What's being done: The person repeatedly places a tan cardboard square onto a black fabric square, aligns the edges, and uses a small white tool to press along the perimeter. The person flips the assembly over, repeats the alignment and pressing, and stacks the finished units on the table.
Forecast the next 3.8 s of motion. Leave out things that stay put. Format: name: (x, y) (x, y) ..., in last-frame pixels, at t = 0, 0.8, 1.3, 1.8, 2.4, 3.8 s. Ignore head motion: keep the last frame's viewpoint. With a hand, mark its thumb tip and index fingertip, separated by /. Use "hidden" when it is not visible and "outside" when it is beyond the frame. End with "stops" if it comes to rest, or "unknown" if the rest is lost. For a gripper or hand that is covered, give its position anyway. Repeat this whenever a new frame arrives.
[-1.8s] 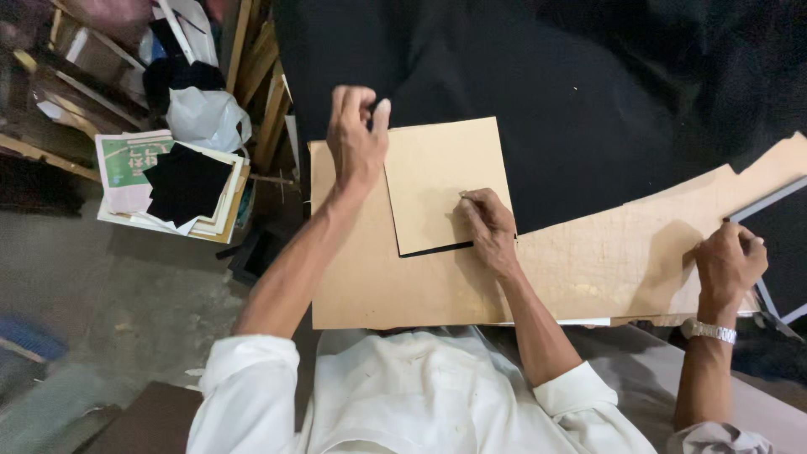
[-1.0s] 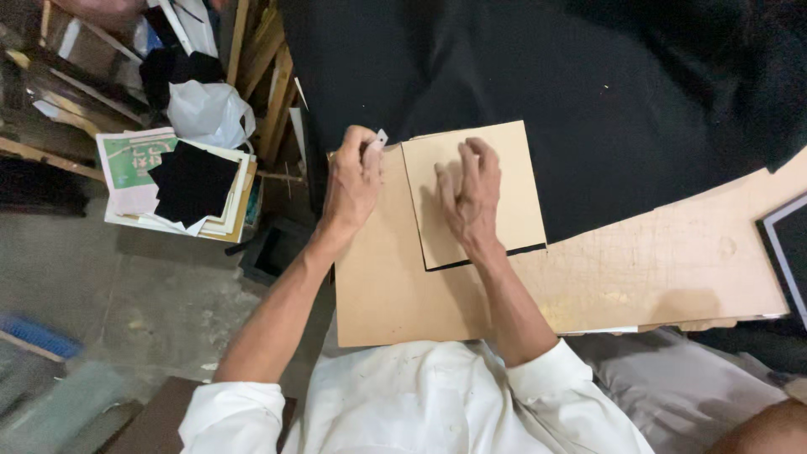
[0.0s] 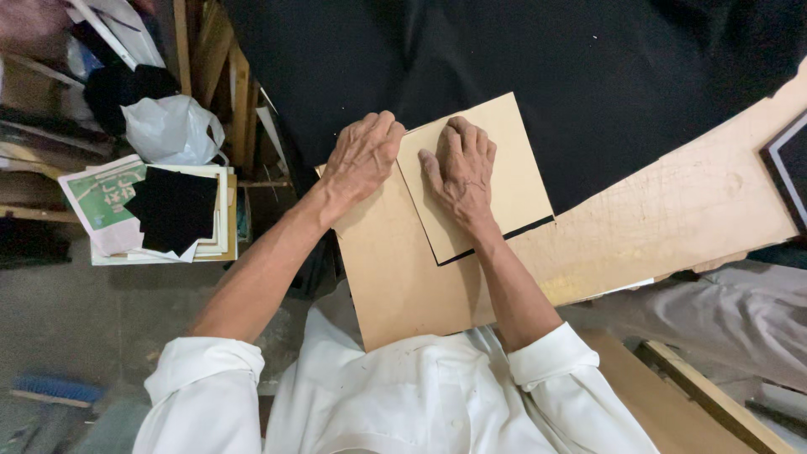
tan cardboard square: (474, 179) (471, 180) (468, 177) (468, 177) (456, 197) (433, 238)
small razor blade: hidden (361, 109) (366, 111) (379, 91) (412, 222) (414, 251)
large black fabric sheet: (517, 69) (517, 69) (540, 49) (609, 94) (600, 71) (601, 62)
left hand: (387, 140)/(390, 141) (359, 117)/(352, 121) (364, 117)/(358, 109) (379, 89)/(368, 102) (409, 224)/(410, 226) (416, 255)/(411, 251)
right hand: (425, 155)/(444, 127) (425, 157)/(442, 131) (507, 194)/(531, 169) (611, 193)/(624, 175) (522, 228)/(531, 199) (551, 236)/(554, 220)

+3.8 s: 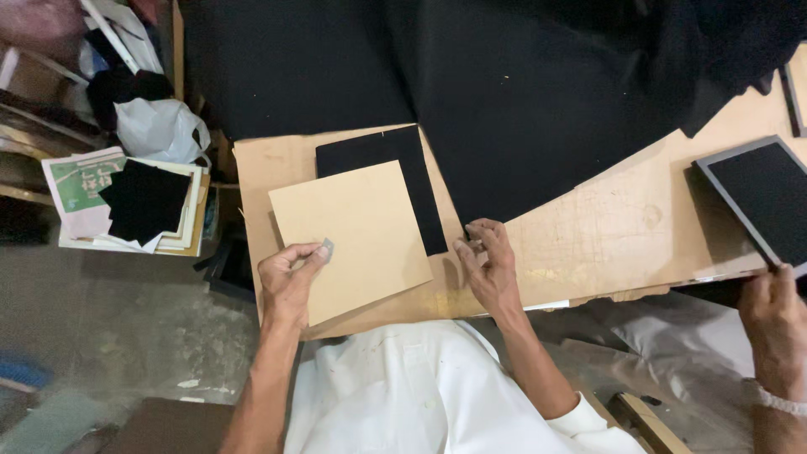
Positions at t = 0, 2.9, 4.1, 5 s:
tan cardboard square: (352, 240) (353, 231) (427, 198) (543, 160)
large black fabric sheet: (498, 82) (496, 67) (496, 67) (469, 44)
left hand: (326, 252)/(325, 248) (312, 256)/(307, 251) (382, 219)/(362, 193) (187, 10)/(184, 28)
right hand: (456, 245)/(463, 230) outside (491, 210)/(487, 206) (570, 195)/(567, 191)

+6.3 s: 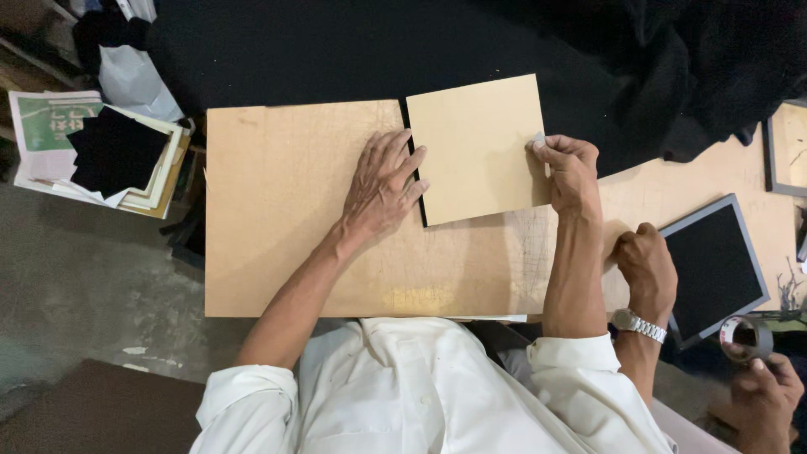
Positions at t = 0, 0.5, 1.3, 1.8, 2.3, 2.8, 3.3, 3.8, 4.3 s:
tan cardboard square: (480, 149) (467, 153) (335, 140) stops
small razor blade: (537, 140) (544, 142) hidden hidden hidden hidden hidden (463, 218) (421, 176)
large black fabric sheet: (479, 50) (479, 50) (546, 23) outside (453, 16) (468, 31) (475, 16) (447, 53) (447, 53)
left hand: (426, 185)/(423, 151) (421, 189)/(418, 155) (276, 99)/(270, 82) (226, 37)/(222, 46) outside (200, 97)/(189, 83) (197, 151)/(181, 137) (247, 166)/(240, 144) (261, 146)/(269, 125)
right hand: (536, 144)/(533, 144) (544, 146)/(546, 149) (625, 175)/(640, 184) (583, 165)/(594, 169) (492, 206)/(508, 212) (631, 178)/(653, 195) (669, 164)/(660, 181) (442, 204)/(453, 189) (403, 171)/(418, 153)

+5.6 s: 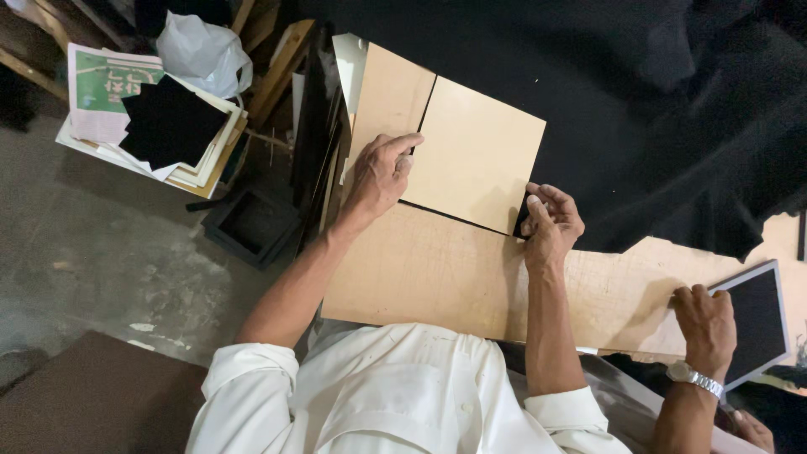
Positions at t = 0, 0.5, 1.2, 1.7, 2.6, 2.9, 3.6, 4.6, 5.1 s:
small razor blade: hidden hidden hidden (611, 214) (568, 164) (478, 85) (433, 83) (471, 104) (532, 131)
left hand: (406, 159)/(419, 138) (407, 153)/(417, 138) (404, 152)/(416, 135) (489, 184)/(485, 141) (494, 222)/(491, 135) (491, 216)/(480, 120) (488, 214)/(478, 125) (490, 219)/(476, 126) (493, 222)/(477, 128)
right hand: (533, 197)/(542, 188) (533, 197)/(541, 188) (531, 196)/(540, 187) (612, 212)/(612, 209) (565, 173)/(568, 168) (489, 93)/(487, 86) (447, 88)/(442, 79) (487, 107)/(490, 108) (550, 135)/(551, 137)

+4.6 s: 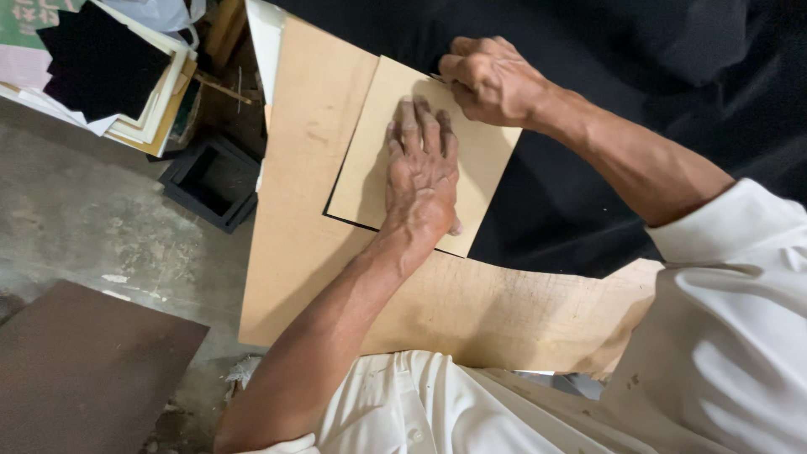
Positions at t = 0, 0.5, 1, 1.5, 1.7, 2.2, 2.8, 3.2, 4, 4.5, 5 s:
tan cardboard square: (425, 158) (426, 159) (426, 159) (426, 167) (426, 168) (423, 166) (423, 161) (427, 168) (433, 169) (427, 177) (411, 191)
small razor blade: (438, 77) (516, 116) (526, 112) (533, 120) (527, 123) (525, 126) (458, 281) (485, 274) stops
large black fabric sheet: (593, 95) (593, 95) (593, 95) (593, 95) (593, 95) (593, 95) (593, 95) (593, 95) (648, 101) (641, 113) (614, 111)
black fabric square: hidden hidden hidden hidden hidden hidden hidden hidden (355, 143) (355, 143) (318, 195)
left hand: (450, 232)/(440, 112) (455, 234)/(442, 113) (454, 237)/(447, 123) (454, 251)/(500, 139) (450, 251)/(500, 139) (445, 252)/(495, 139) (443, 250)/(497, 139) (411, 191)/(354, 124) (389, 202)/(333, 165) (370, 199)/(362, 170) (346, 206)/(341, 188)
right hand: (458, 83)/(462, 85) (540, 124)/(541, 127) (544, 119)/(541, 117) (534, 131)/(535, 124) (529, 134)/(531, 126) (527, 138)/(524, 138) (456, 293)/(458, 296) (532, 264)/(554, 248) (561, 162)/(593, 138) (514, 170)/(536, 137) (514, 169)/(542, 137)

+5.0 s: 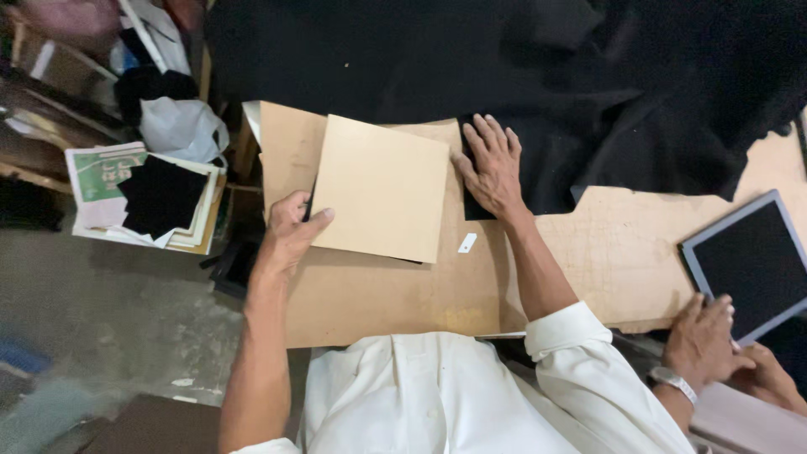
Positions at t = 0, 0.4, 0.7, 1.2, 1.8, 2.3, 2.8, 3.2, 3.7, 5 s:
tan cardboard square: (381, 189) (397, 196) (398, 201) (530, 180) (517, 175) stops
small razor blade: (467, 243) (467, 243) (467, 243) (467, 243) (468, 247) (477, 238) (477, 215) (464, 203) (417, 126) (384, 111)
black fabric square: (309, 208) (322, 207) (329, 188) (379, 192) (381, 193) (377, 180) (372, 183) (371, 183) (369, 180) (360, 179)
left hand: (333, 214)/(328, 204) (339, 218)/(340, 208) (337, 210)/(339, 215) (339, 150)/(319, 138) (347, 149)/(349, 108) (362, 130)/(363, 93) (365, 127)/(376, 94) (369, 127)/(380, 89) (373, 130)/(377, 83) (371, 130)/(375, 83)
right hand: (458, 151)/(471, 121) (449, 210)/(461, 197) (455, 222)/(459, 210) (559, 230)/(569, 224) (487, 266)/(470, 236) (484, 264)/(470, 254) (466, 240)/(470, 216) (459, 204)/(458, 199) (429, 130)/(421, 121) (394, 110)/(392, 79)

